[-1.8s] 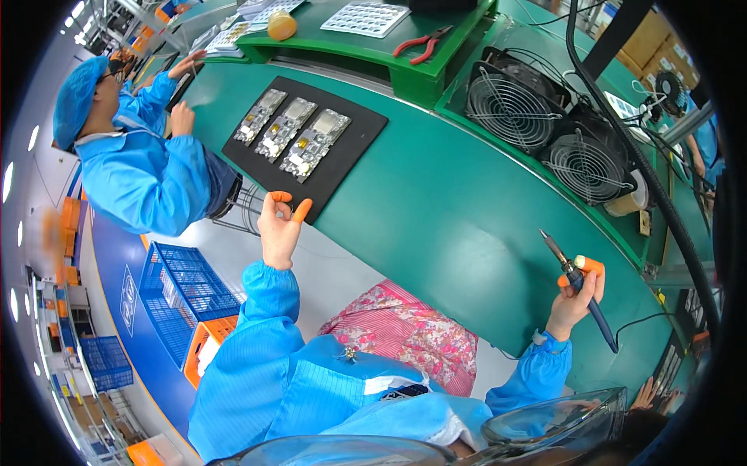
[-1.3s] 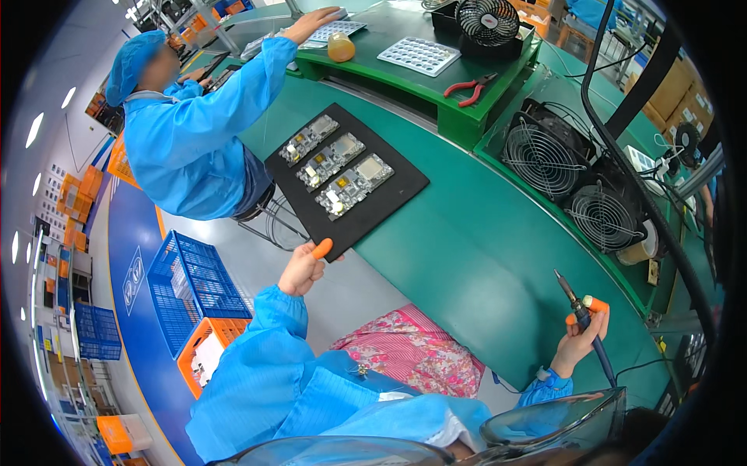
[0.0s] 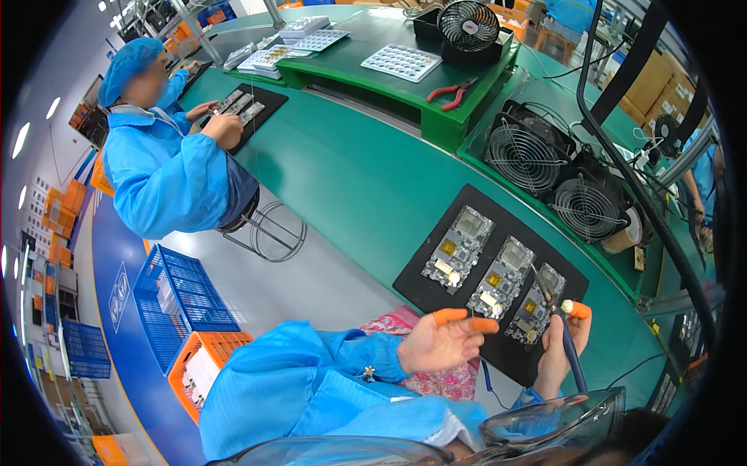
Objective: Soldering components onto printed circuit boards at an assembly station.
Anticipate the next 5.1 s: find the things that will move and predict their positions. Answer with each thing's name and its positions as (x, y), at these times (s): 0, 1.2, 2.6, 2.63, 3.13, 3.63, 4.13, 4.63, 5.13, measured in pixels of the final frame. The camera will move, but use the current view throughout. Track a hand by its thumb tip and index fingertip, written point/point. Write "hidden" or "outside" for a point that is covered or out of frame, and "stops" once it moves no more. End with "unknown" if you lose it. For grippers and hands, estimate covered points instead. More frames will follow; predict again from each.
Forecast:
blue-handled soldering iron: (563, 326) (507, 324) (504, 324) (505, 324) (500, 325) (497, 324) (500, 327) (578, 349) (563, 351)
black tray with three circuit boards: (495, 283) (495, 283) (495, 283) (495, 283) (495, 283) (495, 283) (495, 283) (494, 282) (474, 270)
left hand: (469, 321)/(489, 323) (417, 290)/(414, 281) (424, 287)/(428, 276) (419, 283)/(425, 273) (419, 290)/(424, 279) (425, 289)/(429, 280) (422, 289)/(427, 276) (423, 288)/(420, 274) (424, 296)/(426, 281)
right hand: (559, 316)/(569, 307) (507, 310)/(506, 305) (504, 312)/(505, 305) (506, 312)/(507, 305) (498, 313)/(498, 303) (492, 311)/(496, 306) (495, 315)/(499, 308) (595, 347)/(586, 335) (581, 354)/(570, 339)

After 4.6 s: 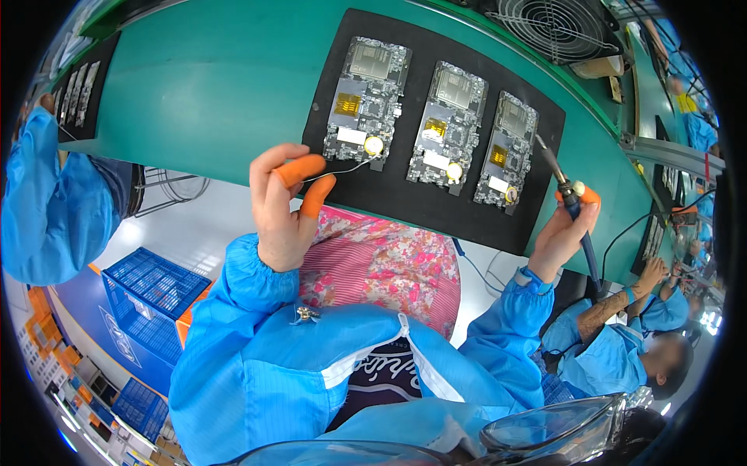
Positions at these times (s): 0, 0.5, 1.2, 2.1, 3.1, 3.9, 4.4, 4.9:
blue-handled soldering iron: (573, 206) (554, 208) (487, 212) (482, 212) (477, 211) (479, 213) (541, 218) (535, 229)
black tray with three circuit boards: (438, 129) (404, 121) (389, 118) (389, 118) (389, 118) (389, 118) (393, 118) (395, 122)
thin solder wire: (338, 172) (364, 176) (366, 174) (381, 169) (370, 173) (372, 173) (417, 186) (440, 196)
left hand: (336, 181)/(320, 166) (344, 187)/(335, 170) (344, 182)/(340, 170) (363, 179)/(360, 170) (350, 183)/(348, 170) (361, 187)/(353, 174) (398, 192)/(393, 179) (420, 205)/(421, 191)
right hand: (595, 207)/(579, 187) (578, 212)/(561, 194) (481, 193)/(479, 179) (479, 196)/(476, 179) (473, 198)/(470, 179) (472, 198)/(473, 184) (554, 208)/(543, 189) (543, 218)/(534, 203)

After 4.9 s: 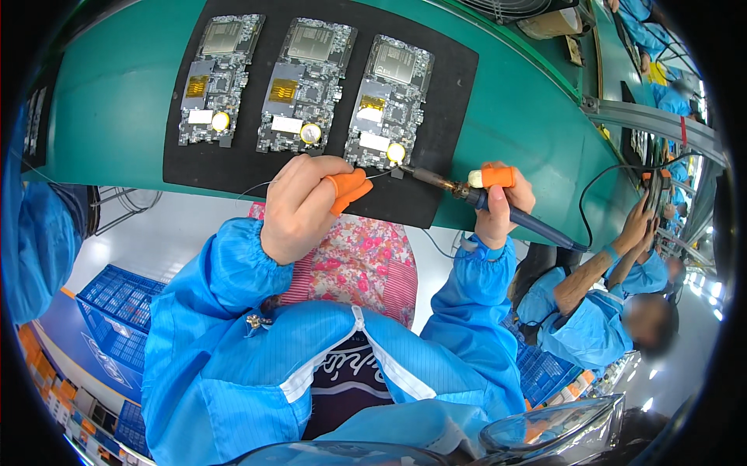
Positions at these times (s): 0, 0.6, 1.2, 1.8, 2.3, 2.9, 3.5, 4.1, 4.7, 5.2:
blue-handled soldering iron: (488, 202) (488, 202) (492, 204) (491, 202) (483, 203) (482, 202) (490, 204) (493, 201) (525, 205) (586, 236)
black tray with three circuit boards: (315, 103) (315, 103) (315, 103) (315, 103) (315, 103) (315, 103) (317, 100) (317, 98) (340, 102) (522, 150)
thin solder wire: (372, 176) (384, 170) (365, 172) (369, 173) (372, 172) (387, 168) (192, 168) (186, 163) (309, 170) (421, 185)
left hand: (352, 188)/(348, 173) (360, 187)/(361, 178) (346, 182)/(339, 172) (343, 185)/(342, 176) (347, 184)/(345, 176) (361, 179)/(361, 176) (171, 146)/(156, 119) (163, 153)/(160, 121) (200, 179)/(190, 136) (439, 178)/(434, 134)
right hand: (495, 189)/(484, 173) (491, 184)/(482, 172) (501, 191)/(491, 174) (496, 189)/(488, 174) (484, 191)/(476, 171) (479, 188)/(474, 172) (498, 189)/(487, 175) (500, 187)/(488, 171) (526, 196)/(540, 174) (604, 235)/(601, 224)

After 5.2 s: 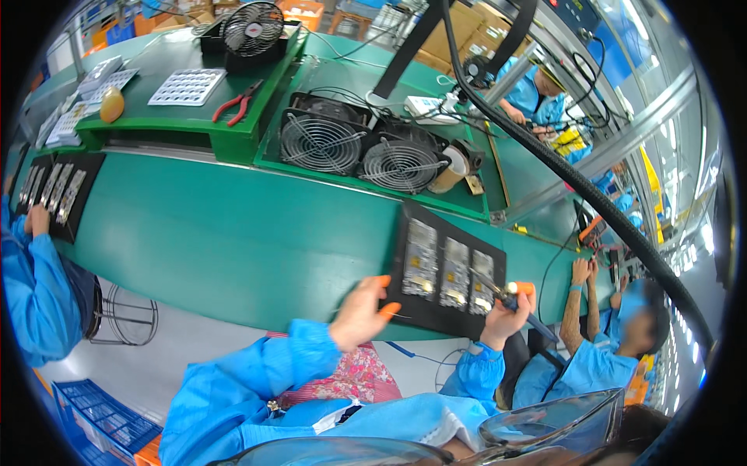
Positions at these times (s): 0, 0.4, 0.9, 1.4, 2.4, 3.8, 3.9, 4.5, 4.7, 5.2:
blue-handled soldering iron: (514, 304) (516, 298) (445, 253) (433, 257) (436, 256) (438, 257) (438, 257) (437, 257) (436, 256) (443, 254)
black tray with three circuit boards: (449, 274) (566, 274) stops
thin solder wire: (382, 315) (433, 314) hidden hidden hidden hidden hidden hidden hidden hidden
left hand: (394, 309)/(385, 282) (428, 307)/(431, 284) (290, 198)/(294, 194) (292, 212)/(298, 209) (292, 218)/(297, 214) (294, 221)/(298, 215) (293, 221)/(298, 215) (295, 219)/(299, 214) (292, 220)/(298, 214) (262, 283)/(264, 272)
right hand: (527, 295)/(521, 290) (536, 294)/(529, 287) (446, 240)/(436, 237) (436, 243)/(423, 242) (438, 241)/(425, 242) (441, 243)/(430, 244) (441, 243)/(430, 243) (443, 243)/(433, 242) (441, 242)/(432, 242) (456, 239)/(444, 240)

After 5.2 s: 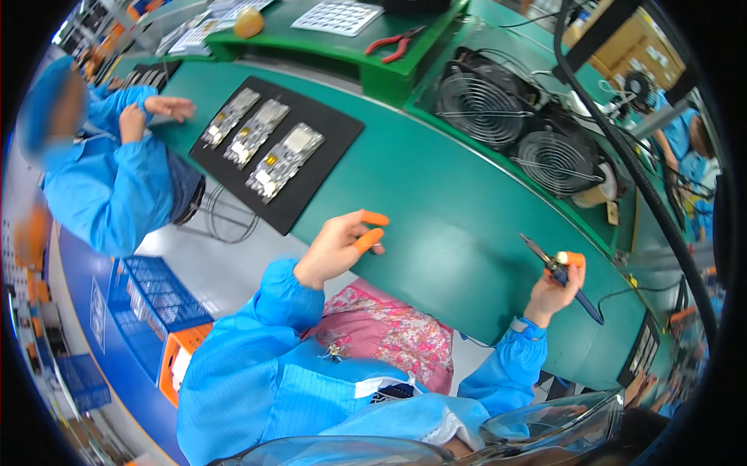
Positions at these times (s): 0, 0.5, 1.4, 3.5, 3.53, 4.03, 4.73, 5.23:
blue-handled soldering iron: (560, 274) (559, 270) (575, 310) (448, 294) (448, 293) (447, 294) (446, 294) (440, 292)
black tray with three circuit boards: (274, 149) (273, 152) (430, 232) stops
thin solder wire: hidden hidden (484, 320) (372, 259) (372, 260) (380, 257) (365, 258) (367, 257)
left hand: (375, 233)/(382, 222) (277, 222)/(263, 225) (495, 327)/(505, 339) (356, 265)/(353, 255) (356, 265)/(354, 254) (365, 264)/(361, 258) (349, 266)/(348, 255) (353, 265)/(354, 253)
right hand: (577, 265)/(567, 260) (575, 261)/(564, 255) (594, 303)/(584, 294) (440, 281)/(443, 269) (440, 281)/(443, 269) (439, 281)/(444, 271) (441, 282)/(443, 269) (433, 282)/(436, 267)

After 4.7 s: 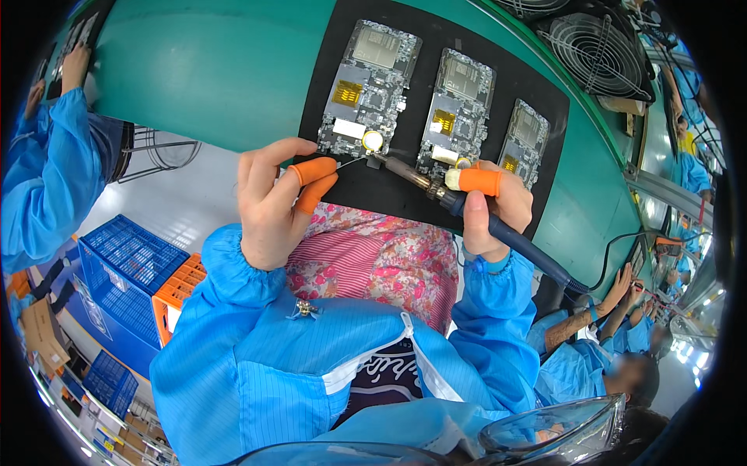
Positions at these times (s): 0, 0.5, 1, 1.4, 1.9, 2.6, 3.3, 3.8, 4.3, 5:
blue-handled soldering iron: (474, 214) (463, 209) (462, 209) (464, 212) (475, 221) (537, 230) (530, 230) (528, 231) stops
black tray with three circuit boards: (439, 119) (439, 119) (439, 119) (439, 119) (439, 119) (449, 128) stops
thin solder wire: (347, 163) (349, 160) (364, 160) (342, 163) (355, 170) (444, 191) (440, 182) (440, 181) (434, 182) (446, 180)
left hand: (324, 178)/(321, 165) (329, 174)/(329, 160) (344, 169)/(340, 160) (317, 167)/(319, 148) (325, 174)/(322, 160) (419, 198)/(419, 190) (411, 188)/(411, 183) (415, 183)/(420, 179) (409, 192)/(414, 181) (422, 186)/(430, 176)
right hand: (466, 195)/(466, 176) (452, 193)/(456, 172) (451, 194)/(457, 175) (453, 195)/(457, 176) (467, 199)/(469, 182) (550, 216)/(540, 198) (528, 212)/(527, 200) (526, 213)/(526, 200) (527, 219)/(527, 202) (519, 215)/(522, 199)

